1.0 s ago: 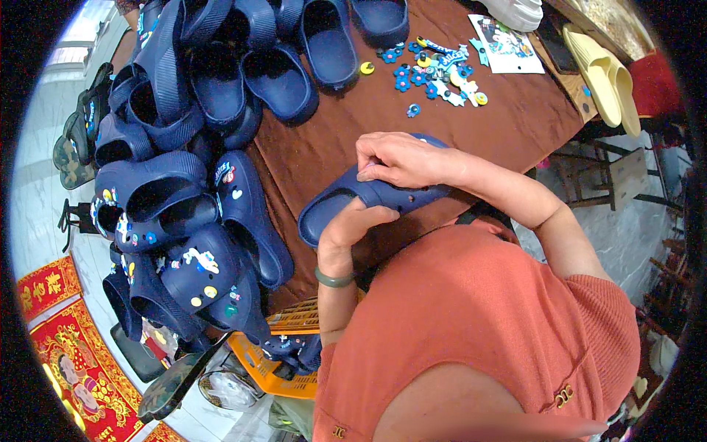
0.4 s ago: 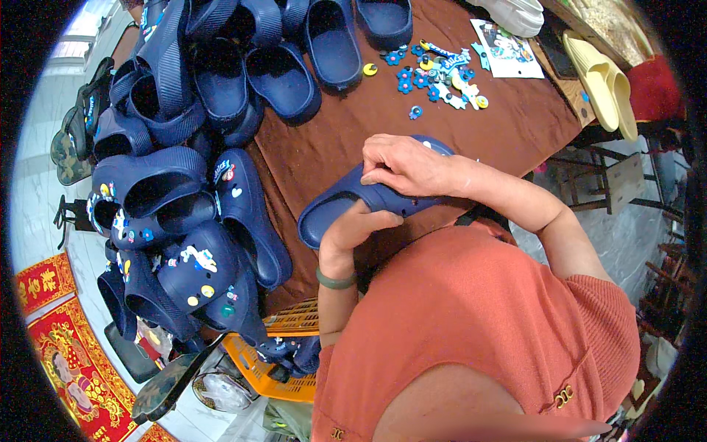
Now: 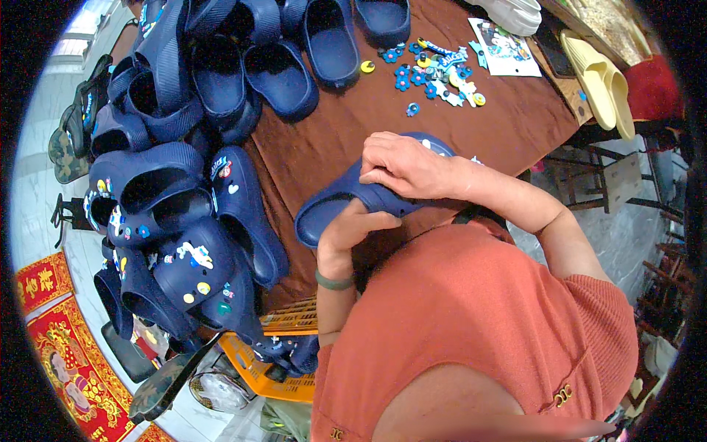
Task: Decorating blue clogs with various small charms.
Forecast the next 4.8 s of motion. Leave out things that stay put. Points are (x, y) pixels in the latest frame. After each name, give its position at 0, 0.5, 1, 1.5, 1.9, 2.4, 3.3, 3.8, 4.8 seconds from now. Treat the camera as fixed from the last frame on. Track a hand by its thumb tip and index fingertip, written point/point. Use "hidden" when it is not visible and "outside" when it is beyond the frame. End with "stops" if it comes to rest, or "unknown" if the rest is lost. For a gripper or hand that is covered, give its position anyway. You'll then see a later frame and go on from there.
navy blue clog: (372, 193) (369, 198) (374, 193) (374, 189) (361, 163) (354, 164) (349, 167) (350, 164) (360, 159)
round pink charm: hidden hidden hidden (360, 159) (331, 148) stops
small pale blue figure charm: (476, 160) (476, 160) (476, 160) (476, 160) (473, 157) (389, 160) stops
left hand: (394, 218)/(399, 189) (401, 218)/(405, 191) (399, 209)/(406, 185) (392, 200)/(395, 172) (372, 174)/(377, 147) (370, 165)/(376, 146) (375, 174)/(380, 166) (376, 172)/(377, 153) (375, 174)/(375, 148)
right hand: (366, 184)/(375, 174) (363, 178)/(362, 168) (355, 159)/(364, 149) (368, 147)/(371, 139) (471, 166)/(469, 148) (394, 164)/(392, 152) (395, 165)/(364, 129) (392, 169)/(393, 154) (436, 100)/(436, 86)

